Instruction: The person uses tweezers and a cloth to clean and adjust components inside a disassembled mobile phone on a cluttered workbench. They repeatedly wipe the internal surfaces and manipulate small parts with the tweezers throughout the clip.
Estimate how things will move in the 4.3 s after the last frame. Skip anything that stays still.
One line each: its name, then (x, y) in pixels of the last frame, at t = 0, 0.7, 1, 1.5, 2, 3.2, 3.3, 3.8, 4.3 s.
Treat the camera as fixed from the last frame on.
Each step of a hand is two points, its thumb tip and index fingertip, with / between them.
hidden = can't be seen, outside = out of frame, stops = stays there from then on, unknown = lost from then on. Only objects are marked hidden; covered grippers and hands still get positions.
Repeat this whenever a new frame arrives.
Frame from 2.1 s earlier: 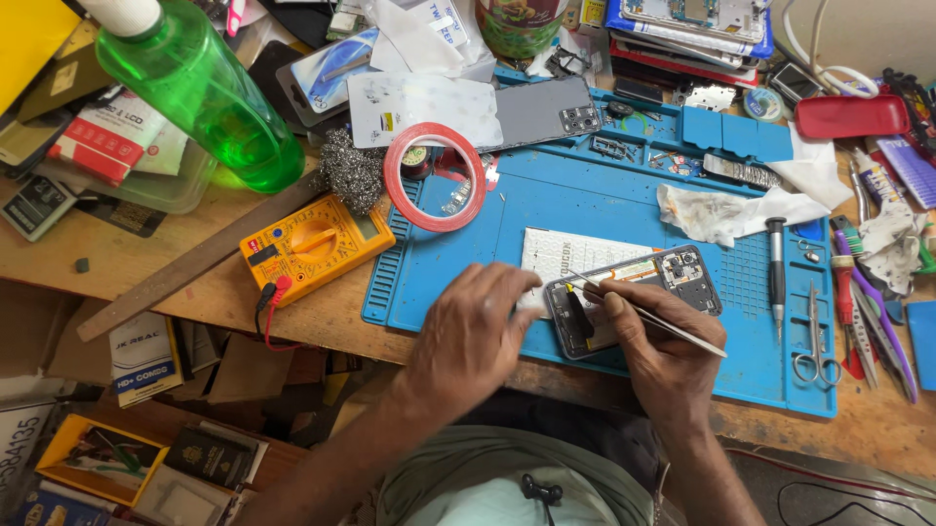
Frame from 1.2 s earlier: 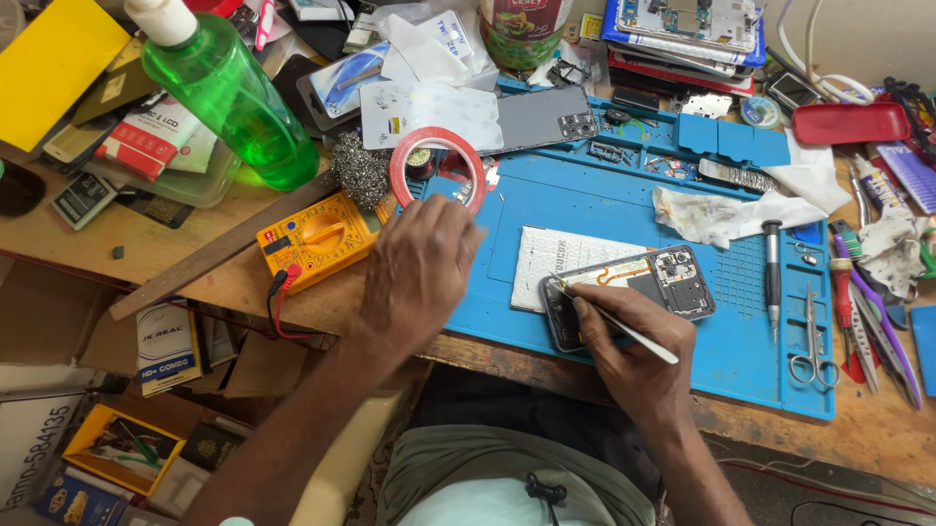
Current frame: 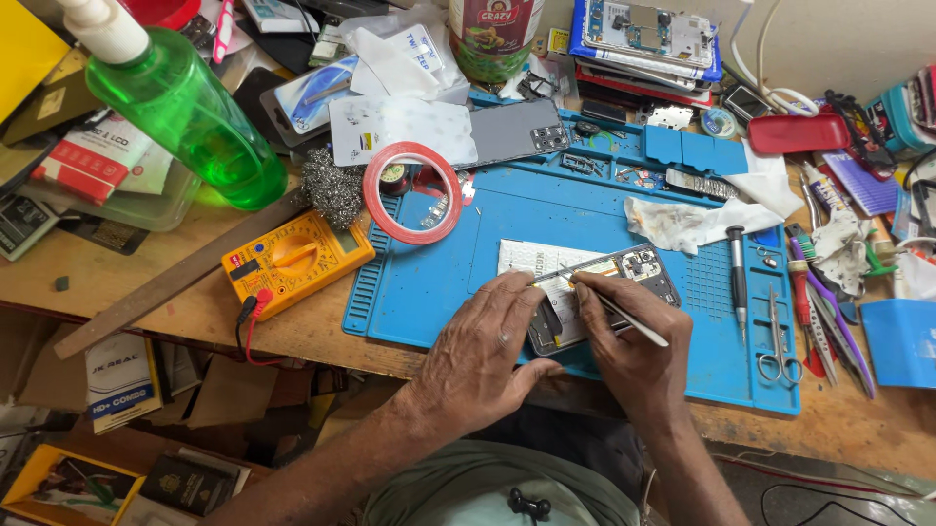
disassembled mobile phone: (601, 300) (595, 304) (596, 308) (598, 303) (588, 307) (577, 305) (576, 305) (580, 293) (567, 298)
metal tweezers: (622, 311) (596, 320) (607, 318) (719, 287) (714, 349) (695, 319) (695, 319) (714, 333) (730, 345)
stained white cloth: (689, 224) (689, 224) (689, 224) (689, 224) (689, 224) (689, 224) (689, 224) (689, 224) (668, 221)
left hand: (547, 366)/(536, 288) (542, 362)/(538, 277) (541, 363)/(539, 279) (599, 378)/(588, 271) (584, 357)/(611, 292) (576, 358)/(606, 294) (577, 357)/(606, 293) (569, 352)/(605, 289) (576, 415)/(601, 332)
right hand: (574, 299)/(576, 280) (609, 285)/(609, 270) (622, 281)/(619, 272) (678, 272)/(678, 256) (681, 317)/(678, 300) (658, 293)/(659, 274) (658, 292)/(660, 273) (731, 292)/(722, 306) (681, 220)/(684, 212)

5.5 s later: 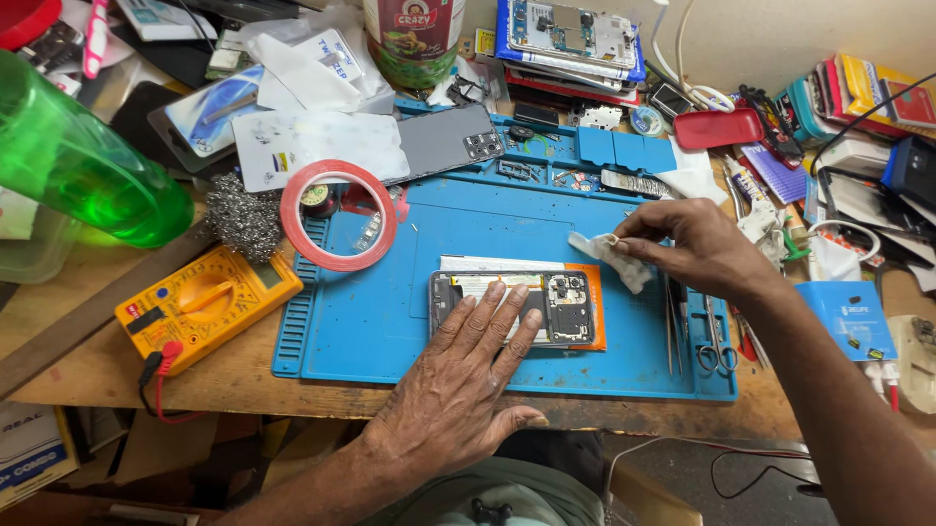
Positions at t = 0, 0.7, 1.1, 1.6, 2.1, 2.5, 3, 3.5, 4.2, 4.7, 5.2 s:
stained white cloth: (614, 257) (532, 259) (604, 259) (554, 251) (550, 252) (593, 260) (574, 283) (583, 290) (578, 290) (596, 295) (629, 287)
left hand: (546, 425)/(532, 314) (548, 424)/(533, 313) (548, 424)/(532, 313) (547, 428)/(531, 316) (547, 428)/(529, 317) (545, 427)/(532, 317) (496, 379)/(480, 274) (469, 373)/(453, 269) stops
right hand: (612, 257)/(606, 250) (558, 274)/(560, 265) (615, 269)/(610, 259) (560, 273)/(558, 267) (555, 275)/(552, 268) (583, 252)/(582, 248) (569, 281)/(566, 269) (538, 277)/(548, 271) (542, 275)/(552, 269) (560, 279)/(569, 276) (629, 273)/(625, 270)

